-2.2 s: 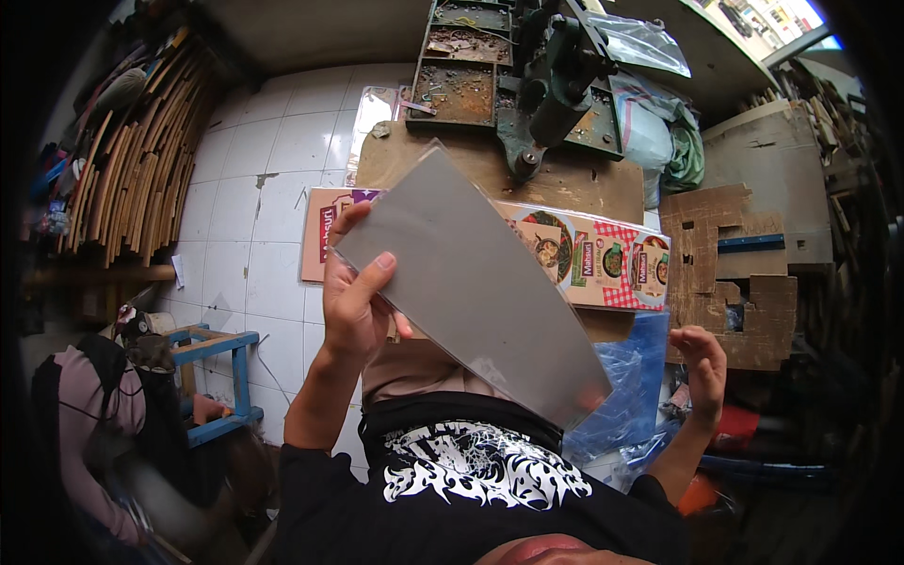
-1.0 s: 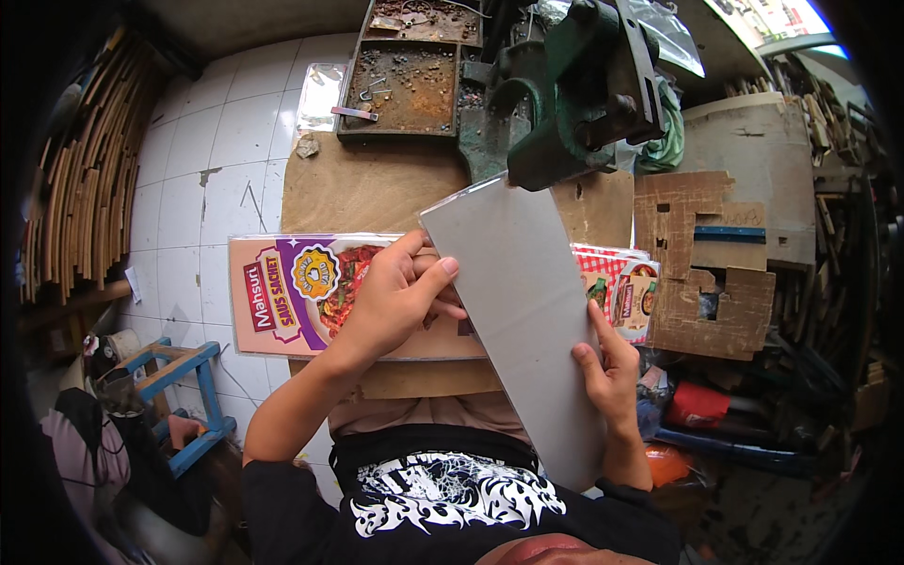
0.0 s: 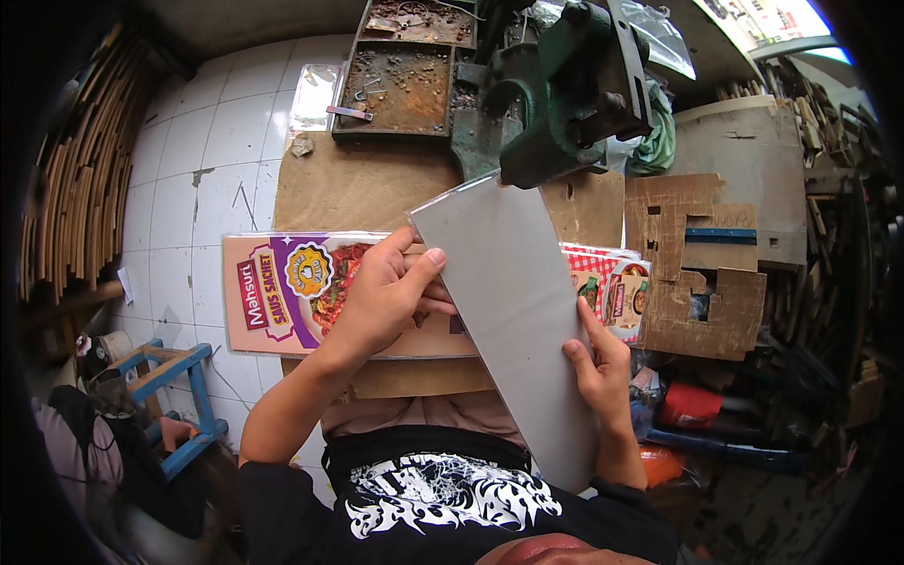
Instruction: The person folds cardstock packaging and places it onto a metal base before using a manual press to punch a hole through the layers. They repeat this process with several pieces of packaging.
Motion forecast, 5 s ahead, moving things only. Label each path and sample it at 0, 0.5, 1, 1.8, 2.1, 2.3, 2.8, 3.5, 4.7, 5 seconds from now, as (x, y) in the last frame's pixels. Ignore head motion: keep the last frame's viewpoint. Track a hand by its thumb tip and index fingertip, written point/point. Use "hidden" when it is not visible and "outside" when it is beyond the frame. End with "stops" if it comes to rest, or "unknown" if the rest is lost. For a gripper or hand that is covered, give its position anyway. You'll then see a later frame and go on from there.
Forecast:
long printed Mahsuri card with grey back: (514, 322) (515, 321) (515, 323) (498, 330) (502, 334) (507, 332) (520, 328) (542, 312) stops
left hand: (440, 250)/(449, 244) (439, 250)/(450, 241) (439, 252)/(449, 244) (421, 282)/(435, 264) (420, 290)/(432, 270) unknown
right hand: (569, 344)/(583, 301) (570, 344)/(583, 300) (567, 345)/(578, 306) (568, 136)/(569, 128) (528, 171)/(531, 163) (527, 179)/(517, 175) (558, 292)/(569, 235) (565, 265)/(586, 216) stops

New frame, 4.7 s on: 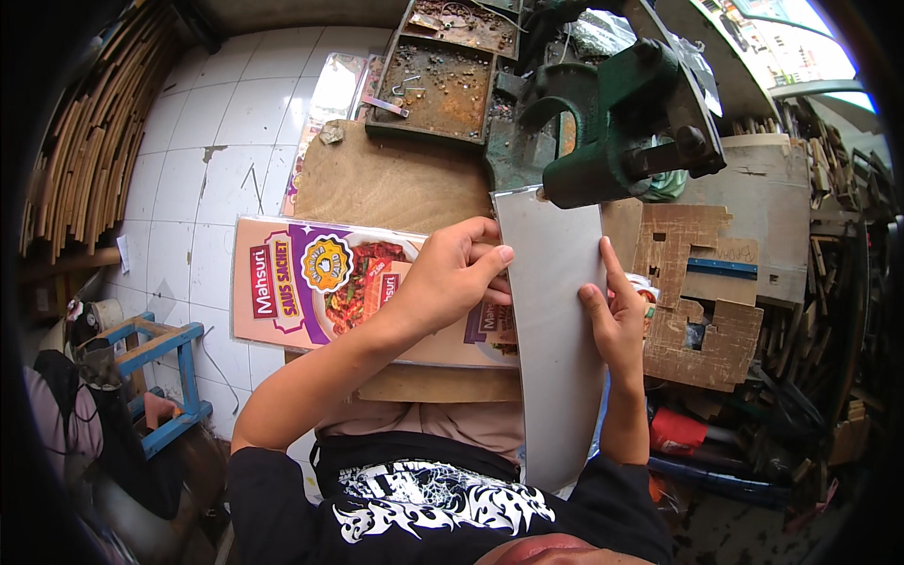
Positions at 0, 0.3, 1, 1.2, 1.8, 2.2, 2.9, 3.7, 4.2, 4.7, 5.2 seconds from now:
long printed Mahsuri card with grey back: (557, 332) (557, 331) (610, 411) (584, 444) (508, 426) (465, 430) (476, 296) (442, 321) (447, 325) (455, 260) (455, 260)
long printed Mahsuri card with grey back: (455, 322) (455, 322) (455, 322) (455, 322) (455, 322) (455, 322) (467, 381) (435, 393) (437, 398) (442, 363) (442, 378)
left hand: (511, 249)/(516, 245) (512, 250)/(514, 245) (507, 319)/(521, 262) (525, 379)/(535, 307) (421, 399)/(431, 367) (332, 386)/(345, 349) (227, 305)/(228, 280) (239, 339)/(238, 322) (228, 339)/(216, 299) (237, 311)/(217, 280) (245, 338)/(238, 313)
right hand: (583, 286)/(605, 240) (583, 286)/(604, 240) (617, 367)/(562, 337) (589, 393)/(488, 410) (600, 350)/(533, 359) (655, 412)/(630, 393) (695, 333)/(683, 311) (638, 343)/(633, 342) (648, 341)/(642, 332) (638, 327)/(641, 311) (629, 347)/(622, 338)

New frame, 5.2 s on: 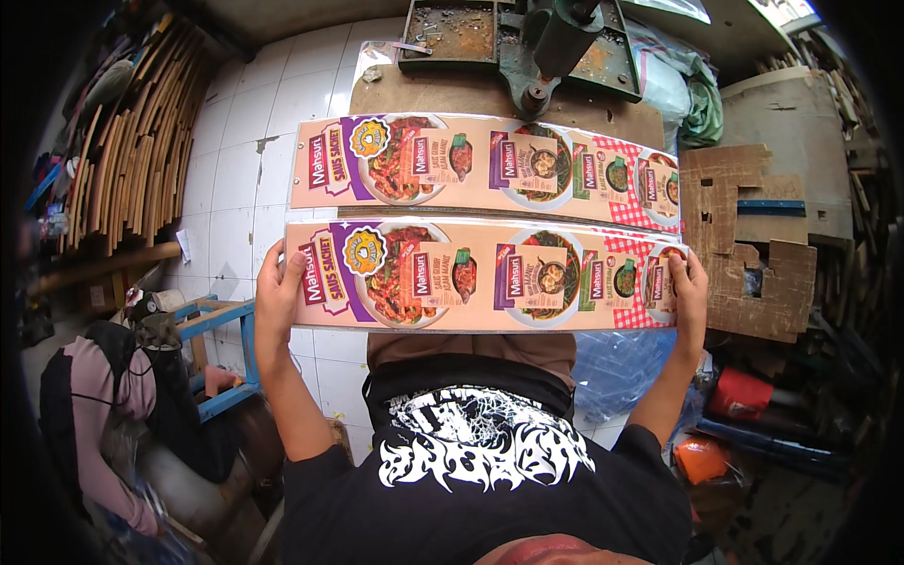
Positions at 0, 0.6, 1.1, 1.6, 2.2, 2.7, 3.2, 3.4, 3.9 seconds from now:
left hand: (300, 251)/(295, 240) (299, 230)/(275, 215) (435, 92)/(428, 89) (425, 102)/(421, 103) (431, 104)/(428, 106) (441, 108)/(436, 109) (443, 108)/(438, 110) stops
right hand: (675, 254)/(668, 249) (693, 227)/(701, 213) (632, 98)/(632, 93) (594, 40)/(589, 34) (595, 36)/(581, 28) (585, 30)/(579, 28) (586, 30)/(583, 30) (584, 27)/(587, 27) (552, 99)/(548, 86)

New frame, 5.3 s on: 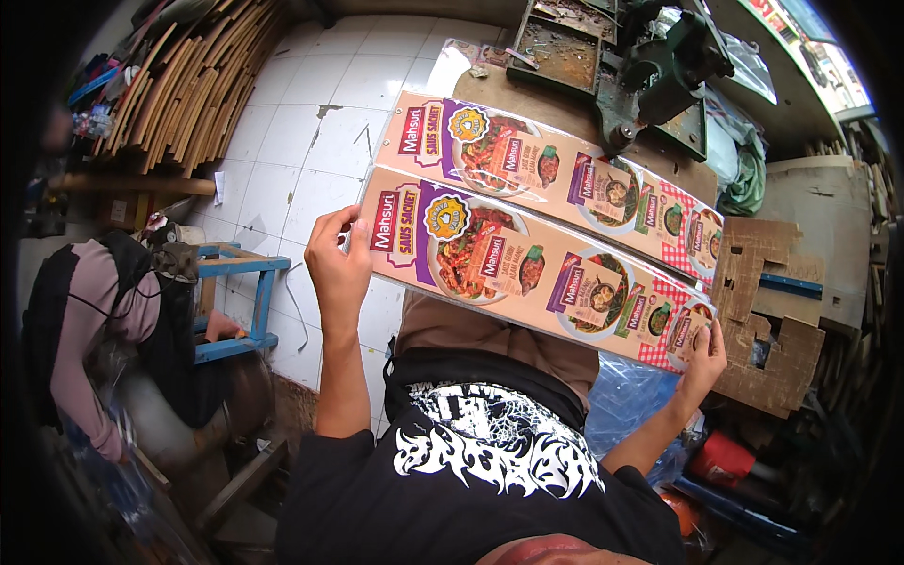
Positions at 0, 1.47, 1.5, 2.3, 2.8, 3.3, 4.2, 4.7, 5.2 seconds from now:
long printed Mahsuri card with grey back: (544, 275) (641, 261) (641, 261) (650, 260) stops
left hand: (357, 222)/(354, 209) (581, 181)/(578, 175) (584, 181)/(581, 176) (591, 172)/(597, 168) (593, 173)/(599, 170) (592, 176)/(599, 173) (584, 154)/(598, 170) stops
right hand: (705, 328)/(713, 318) (721, 412)/(723, 398) (721, 414)/(722, 400) (715, 416)/(714, 403) stops

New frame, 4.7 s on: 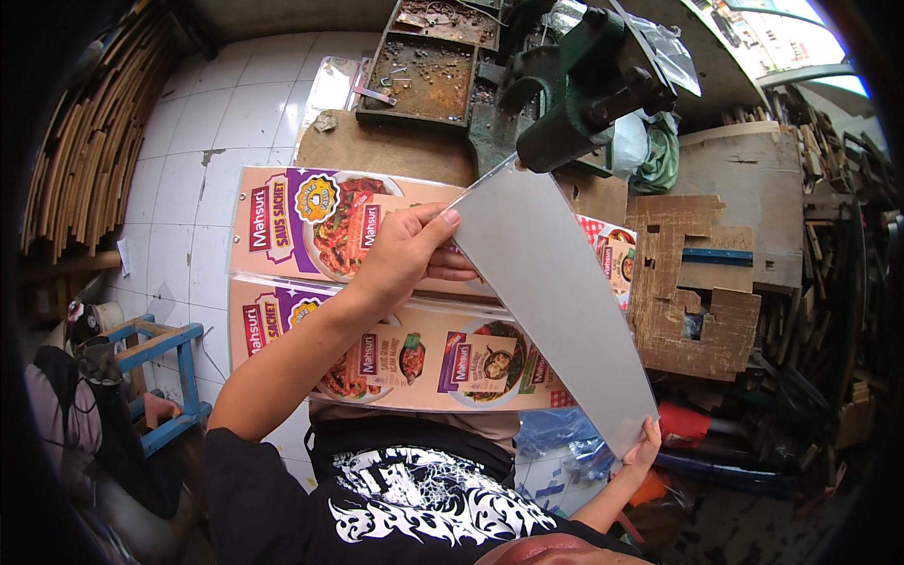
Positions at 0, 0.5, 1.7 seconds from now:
long printed Mahsuri card with grey back: (559, 295) (557, 290) (471, 351)
left hand: (455, 213)/(474, 219) (453, 212)/(473, 220) (311, 282)/(319, 273)
right hand: (650, 417)/(648, 403) (651, 419)/(650, 404) (587, 110)/(584, 102)

